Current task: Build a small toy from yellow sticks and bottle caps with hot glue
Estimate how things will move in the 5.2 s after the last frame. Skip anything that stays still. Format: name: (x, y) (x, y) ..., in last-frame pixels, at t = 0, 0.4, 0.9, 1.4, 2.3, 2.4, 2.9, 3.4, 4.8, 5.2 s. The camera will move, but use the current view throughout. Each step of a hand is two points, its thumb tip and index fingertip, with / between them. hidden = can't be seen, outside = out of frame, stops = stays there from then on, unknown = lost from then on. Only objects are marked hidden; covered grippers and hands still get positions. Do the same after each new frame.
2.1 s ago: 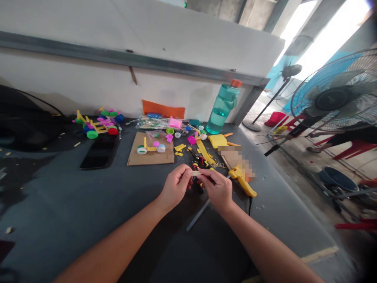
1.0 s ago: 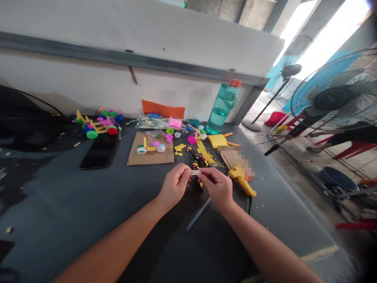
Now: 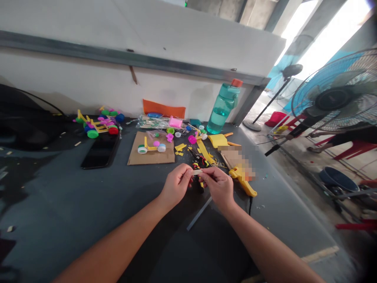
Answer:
left hand: (192, 170)/(192, 180) (192, 170)/(192, 180) (192, 170)/(192, 180) (192, 170)/(191, 180) (192, 170)/(191, 176) (192, 171)/(191, 176) (192, 170)/(190, 176) (191, 168)/(189, 175) (198, 178)/(196, 181) (199, 178)/(196, 181)
right hand: (201, 173)/(200, 172) (200, 174)/(200, 172) (200, 173)/(201, 171) (200, 176)/(198, 169) (200, 175)/(197, 170) (200, 175)/(197, 170) (201, 174)/(197, 169) (196, 177)/(196, 180) (204, 172)/(200, 170) (204, 172)/(202, 169)

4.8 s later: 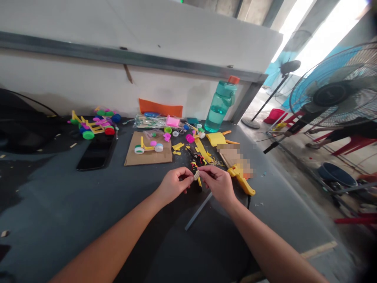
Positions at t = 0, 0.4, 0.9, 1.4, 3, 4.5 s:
short pale wooden stick piece: (196, 175) (197, 174) (195, 172) (195, 174) (181, 161) hidden
yellow hot glue gun: (240, 177) (240, 177) (240, 177) (240, 177) hidden (209, 176)
left hand: (195, 178)/(194, 180) (196, 178)/(193, 180) (194, 175)/(191, 179) (195, 177)/(190, 182) (180, 164)/(180, 168) unknown

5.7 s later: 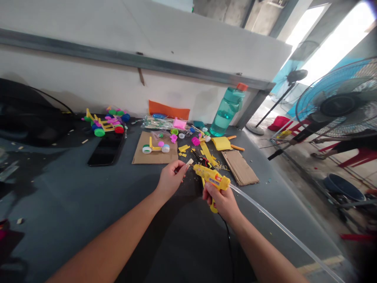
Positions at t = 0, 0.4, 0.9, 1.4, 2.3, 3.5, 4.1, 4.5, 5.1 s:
yellow hot glue gun: (213, 179) (214, 179) (218, 176) (216, 179) (213, 180) (215, 179) (213, 180) (218, 177) (221, 176)
right hand: (205, 182)/(205, 196) (206, 181)/(205, 195) (210, 179)/(208, 193) (208, 182)/(206, 196) (205, 183)/(204, 196) (207, 181)/(206, 194) (206, 183)/(205, 196) (210, 180)/(208, 193) (210, 179)/(209, 186)

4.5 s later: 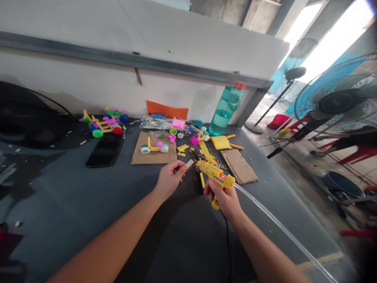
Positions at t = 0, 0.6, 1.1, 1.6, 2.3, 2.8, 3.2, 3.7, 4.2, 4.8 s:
short pale wooden stick piece: (189, 164) (191, 165) (202, 180) (201, 180) (202, 179) (180, 161) (182, 164) stops
left hand: (186, 167)/(187, 170) (189, 168)/(188, 172) (199, 180)/(195, 185) (197, 175)/(194, 184) (201, 173)/(198, 184) (179, 158)/(178, 167) (179, 159)/(179, 169) stops
right hand: (208, 179)/(207, 192) (208, 179)/(208, 185) (206, 183)/(207, 176) (206, 183)/(207, 178) (206, 182)/(207, 177) (203, 185)/(202, 191) (202, 185)/(203, 195) (202, 185)/(205, 198) stops

